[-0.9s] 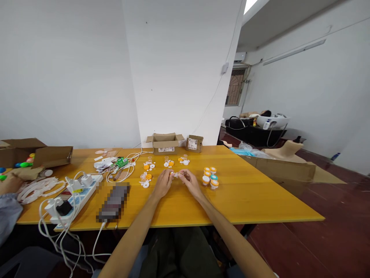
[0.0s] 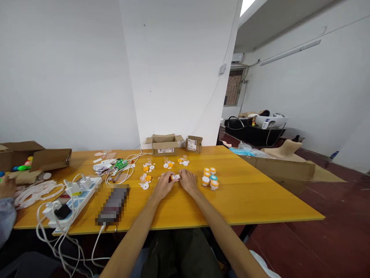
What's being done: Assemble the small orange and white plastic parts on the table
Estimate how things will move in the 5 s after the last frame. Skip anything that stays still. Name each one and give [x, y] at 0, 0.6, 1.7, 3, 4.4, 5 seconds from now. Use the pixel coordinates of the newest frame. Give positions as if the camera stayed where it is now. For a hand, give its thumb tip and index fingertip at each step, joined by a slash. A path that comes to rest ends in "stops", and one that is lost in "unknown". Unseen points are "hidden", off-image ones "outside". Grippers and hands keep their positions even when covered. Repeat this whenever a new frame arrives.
cluster of small cups with orange, white and teal lids: [210, 178] [210, 178] [218, 182] [223, 180] stops
left hand: [176, 179]/[176, 176] [175, 181]/[176, 178] [178, 185]/[177, 181] [179, 187]/[178, 184] [182, 188]/[181, 185] [182, 189]/[182, 184]
right hand: [180, 176]/[179, 174] [178, 174]/[178, 171] [195, 173]/[197, 172] [177, 183]/[177, 186] [178, 185]/[177, 186] [179, 185]/[178, 185]

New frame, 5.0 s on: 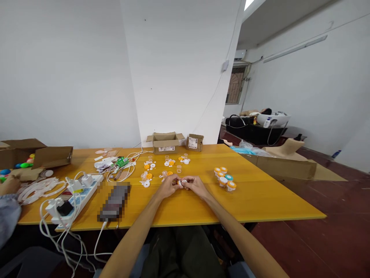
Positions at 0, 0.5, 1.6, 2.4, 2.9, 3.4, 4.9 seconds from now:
small white plastic insert: [184, 181] [186, 179] [190, 176] [182, 177] [180, 177] [181, 178] [187, 172]
left hand: [183, 187]/[183, 182] [182, 186]/[182, 181] [182, 188]/[182, 184] [180, 179]/[184, 177] [180, 178]/[182, 177] [182, 179]/[183, 178] [178, 177]/[181, 175]
right hand: [180, 183]/[178, 183] [181, 180]/[181, 179] [186, 176]/[184, 174] [180, 178]/[180, 176] [180, 175]/[178, 179] [181, 175]/[183, 183] [188, 170]/[185, 179]

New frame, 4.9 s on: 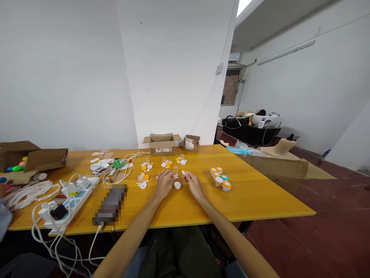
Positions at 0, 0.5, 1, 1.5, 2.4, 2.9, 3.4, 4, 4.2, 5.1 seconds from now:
left hand: [175, 177]/[178, 176] [174, 174]/[179, 177] [178, 172]/[180, 175] [179, 175]/[180, 172] [182, 175]/[181, 174] [183, 176]/[184, 175] [183, 176]/[183, 176] [180, 174]/[181, 173] stops
right hand: [184, 171]/[182, 180] [186, 171]/[186, 180] [184, 172]/[182, 176] [181, 174]/[178, 173] [181, 173]/[180, 178] [182, 173]/[182, 181] [183, 172]/[182, 182] [185, 170]/[183, 181] [185, 170]/[182, 179] [183, 172]/[181, 176]

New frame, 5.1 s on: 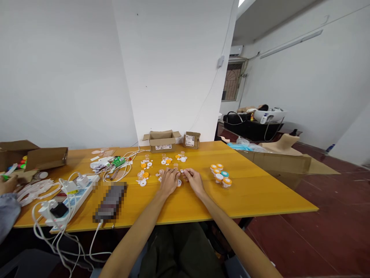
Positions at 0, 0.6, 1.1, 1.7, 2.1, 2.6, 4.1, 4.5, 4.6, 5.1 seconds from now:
round white plastic cap: [179, 183] [179, 183] [179, 182] [178, 176] [179, 173] [182, 172] [181, 175] [183, 178] [186, 177] [187, 168]
left hand: [178, 174]/[180, 173] [176, 174]/[179, 175] [181, 184]/[181, 179] [182, 176]/[183, 176] [183, 174]/[185, 172] [182, 175]/[185, 169] [179, 180]/[182, 178] [182, 182]/[183, 180] [186, 183]/[187, 181] [188, 175]/[189, 171]
right hand: [183, 169]/[181, 173] [183, 175]/[181, 174] [185, 175]/[181, 173] [182, 171]/[181, 173] [182, 171]/[179, 174] [184, 169]/[181, 172] [192, 164]/[192, 168] [194, 164]/[194, 167] [196, 163]/[195, 167] [197, 163]/[196, 167]

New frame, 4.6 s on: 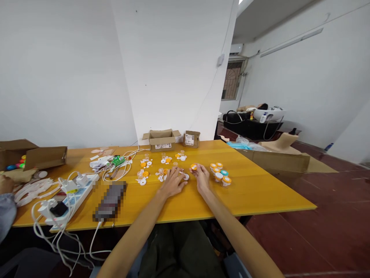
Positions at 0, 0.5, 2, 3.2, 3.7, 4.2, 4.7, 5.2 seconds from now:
round white plastic cap: [186, 176] [187, 167] stops
small cup with orange lid: [194, 168] [196, 168] [185, 173] [187, 173] [185, 174] [183, 173] stops
left hand: [185, 182]/[186, 179] [188, 174]/[189, 170] [182, 174]/[184, 176] [176, 175]/[179, 176] [178, 177]/[182, 174] [183, 177]/[186, 172] [180, 177]/[185, 171] [179, 176]/[185, 172]
right hand: [196, 162]/[195, 166] [197, 162]/[196, 165] [182, 172]/[184, 171] [186, 170]/[186, 171] [183, 172]/[182, 173] [182, 172]/[183, 173] [185, 174]/[180, 173] [185, 174]/[180, 174]

